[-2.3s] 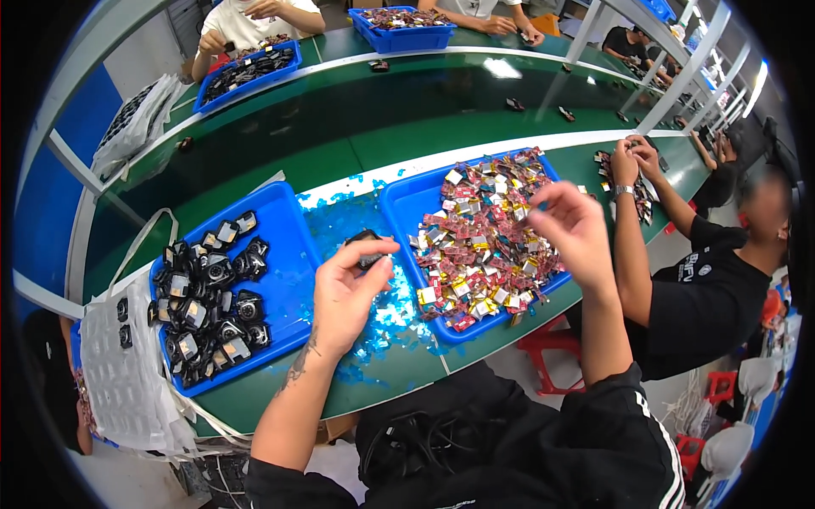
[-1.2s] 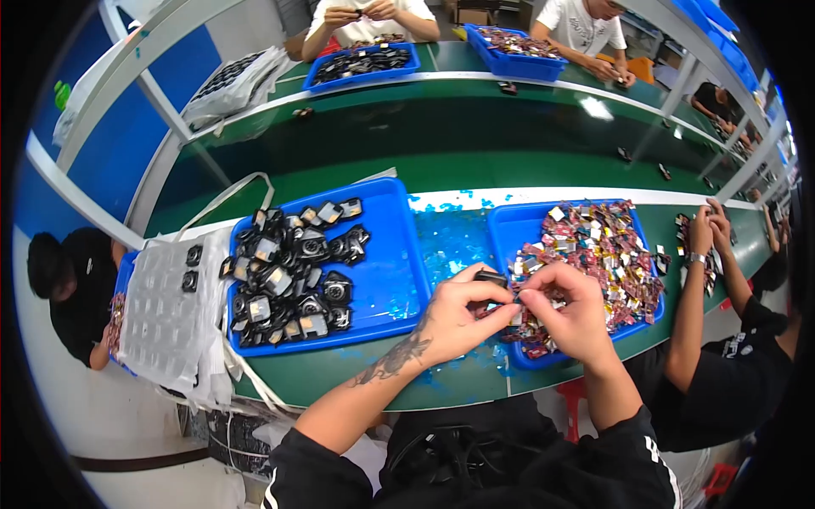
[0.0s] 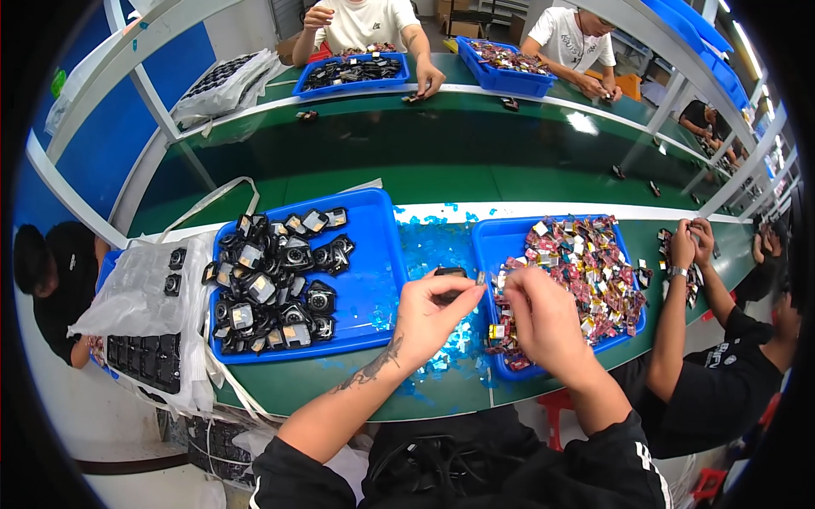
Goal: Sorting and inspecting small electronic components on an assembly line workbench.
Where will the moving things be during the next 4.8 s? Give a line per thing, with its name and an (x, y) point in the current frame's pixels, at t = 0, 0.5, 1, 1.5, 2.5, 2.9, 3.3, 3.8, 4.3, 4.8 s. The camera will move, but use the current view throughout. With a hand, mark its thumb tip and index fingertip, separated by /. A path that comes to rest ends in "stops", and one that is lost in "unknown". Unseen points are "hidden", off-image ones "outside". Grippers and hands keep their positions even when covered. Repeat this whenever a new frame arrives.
black plastic housing with screen: (450, 279) (453, 276) (473, 273) (476, 274) (468, 268) (471, 283) (464, 306) (479, 298) (480, 295) (478, 279)
red circuit board with battery: (497, 290) (508, 299) (486, 303) (480, 299) (489, 293) (496, 308) (490, 309) (490, 301) (488, 296) (485, 281)
left hand: (477, 294)/(479, 289) (449, 286)/(455, 248) (470, 295)/(472, 245) (469, 301)/(477, 249) (463, 295)/(486, 269) (474, 310)/(483, 292) (477, 323)/(476, 315) (477, 323)/(487, 271) (479, 316)/(485, 261) (481, 305)/(481, 254)
right hand: (513, 291)/(513, 286) (512, 296)/(511, 287) (482, 296)/(486, 284) (478, 290)/(479, 283) (491, 301)/(492, 283) (506, 300)/(498, 300) (498, 311)/(497, 310) (491, 312)/(507, 299) (486, 308)/(503, 287) (494, 291)/(504, 269)

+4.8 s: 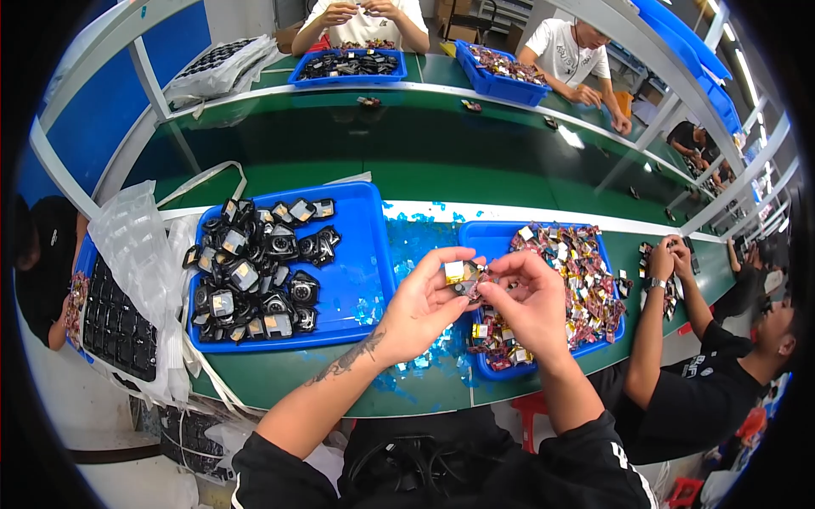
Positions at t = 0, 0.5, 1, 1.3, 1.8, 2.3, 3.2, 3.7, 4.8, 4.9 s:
black plastic housing with screen: (467, 276) (468, 275) (474, 285) (474, 289) (475, 292) (470, 222) (519, 183) stops
red circuit board with battery: (475, 279) (476, 280) (480, 289) (479, 293) (476, 295) (465, 222) (516, 180) stops
black plastic housing with screen: hidden hidden hidden hidden hidden hidden (417, 260) (422, 269) (435, 278) (433, 276)
red circuit board with battery: hidden hidden hidden hidden hidden hidden hidden (493, 271) (481, 297) (479, 295)
left hand: (468, 303)/(470, 252) (465, 298)/(466, 249) (468, 301)/(461, 259) (468, 305)/(461, 258) (471, 307)/(464, 255) (396, 244)/(384, 205) (415, 256)/(427, 236) (437, 268)/(447, 256) (463, 309)/(465, 295) (465, 305)/(465, 293)
right hand: (481, 289)/(491, 269) (486, 285)/(493, 254) (487, 295)/(492, 267) (493, 293)/(494, 265) (484, 296)/(489, 266) (480, 226)/(477, 198) (501, 310)/(501, 293) (495, 282)/(495, 267) (479, 296)/(484, 291) (479, 291)/(484, 285)

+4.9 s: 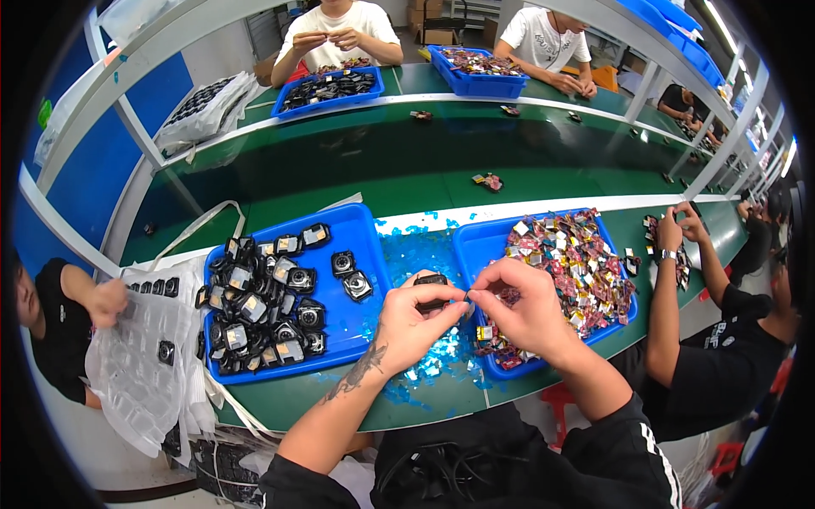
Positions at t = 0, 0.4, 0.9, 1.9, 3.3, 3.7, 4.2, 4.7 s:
black plastic housing with screen: (430, 286) (420, 293) (435, 283) (428, 279) (473, 289) (476, 291) (453, 287) (461, 288)
red circuit board with battery: (478, 299) (468, 304) (471, 294) (486, 307) (488, 310) (495, 306) (463, 303) (474, 310)
left hand: (465, 311)/(464, 298) (453, 291)/(452, 286) (447, 287)/(444, 258) (422, 271)/(418, 250) (462, 313)/(466, 273) (460, 307)/(465, 273) (445, 291)/(441, 264) (463, 315)/(473, 291)
right hand: (476, 295)/(480, 289) (472, 306)/(472, 304) (478, 289)/(477, 275) (480, 295)/(474, 286) (475, 302)/(481, 296) (475, 304)/(500, 296) (478, 308)/(475, 296) (489, 312)/(483, 296)

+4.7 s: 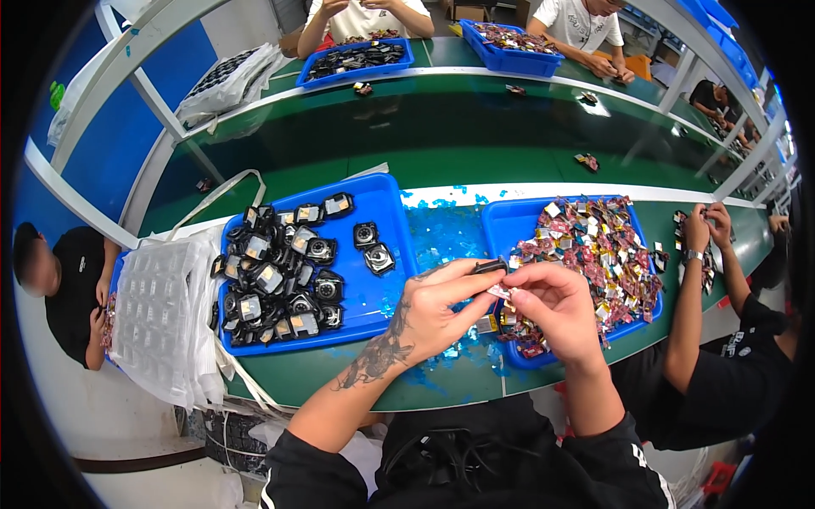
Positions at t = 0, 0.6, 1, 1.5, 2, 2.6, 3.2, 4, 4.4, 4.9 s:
black plastic housing with screen: (486, 268) (496, 292) (499, 279) (491, 272) (491, 267) (479, 167) (514, 168) stops
red circuit board with battery: (499, 293) (510, 310) (510, 289) (499, 277) (488, 272) (474, 169) (511, 168) stops
black plastic housing with screen: (378, 260) (378, 260) (378, 260) (378, 260) (378, 260) (365, 233) (461, 260) (448, 242) (446, 252) (486, 286)
left hand: (487, 297)/(499, 272) (502, 306)/(504, 300) (503, 303)/(508, 279) (493, 293)/(499, 255) (484, 287)/(472, 228) (378, 271)/(371, 247) (462, 291)/(412, 219) (439, 238)/(449, 237) (451, 252)/(450, 226) (511, 318)/(513, 297)
right hand: (514, 296)/(509, 278) (522, 301)/(523, 292) (515, 293)/(525, 276) (503, 283)/(520, 274) (493, 282)/(502, 251) (476, 173)/(485, 160) (468, 260)/(455, 269) (544, 315)/(541, 302) (518, 338)/(521, 320) (549, 307)/(540, 306)

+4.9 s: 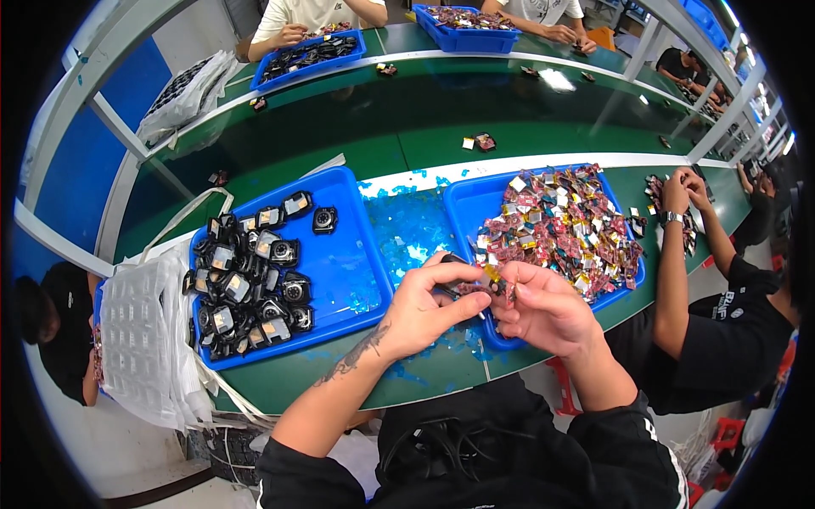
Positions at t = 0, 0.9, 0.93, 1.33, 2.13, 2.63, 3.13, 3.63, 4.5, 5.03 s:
black plastic housing with screen: (453, 270) (453, 273) (454, 272) (451, 272) (444, 266) (465, 281) (458, 277) (451, 269) (428, 266) (444, 249)
red circuit board with battery: (499, 288) (497, 291) (498, 291) (493, 297) (492, 296) (506, 308) (497, 309) (493, 284) (478, 277) (485, 263)
left hand: (485, 300)/(484, 278) (480, 291)/(478, 293) (480, 291)/(478, 293) (476, 289)/(473, 293) (461, 273)/(465, 288) (491, 322)/(499, 305) (484, 306)/(484, 297) (473, 285)/(479, 286) (469, 287)/(468, 273) (436, 254)/(429, 211)
right hand: (522, 285)/(513, 285) (494, 307)/(491, 264) (493, 307)/(491, 264) (491, 310)/(493, 289) (513, 316)/(525, 304) (510, 313)/(521, 304) (502, 321)/(508, 313) (513, 284)/(507, 270) (483, 268)/(486, 259) (491, 261)/(489, 252)

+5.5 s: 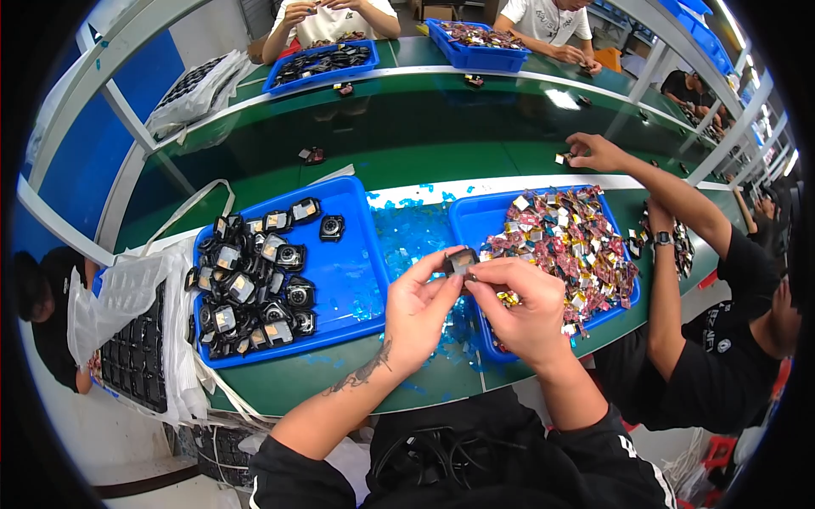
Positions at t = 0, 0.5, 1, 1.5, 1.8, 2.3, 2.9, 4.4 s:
black plastic housing with screen: (461, 263) (463, 271) (473, 269) (482, 274) (484, 275) (487, 283) (476, 269) hidden
left hand: (460, 279)/(461, 248) (454, 275)/(453, 250) (466, 283)/(464, 261) (471, 297)/(471, 273) (472, 302)/(471, 275) (469, 309)/(472, 284) (463, 283)/(458, 247) (481, 305)/(482, 268)
right hand: (477, 283)/(480, 270) (483, 291)/(478, 270) (487, 283)/(483, 267) (488, 287)/(491, 282) (489, 286)/(491, 281) (489, 296)/(510, 297) (489, 306)/(499, 276) (498, 297)/(517, 279)

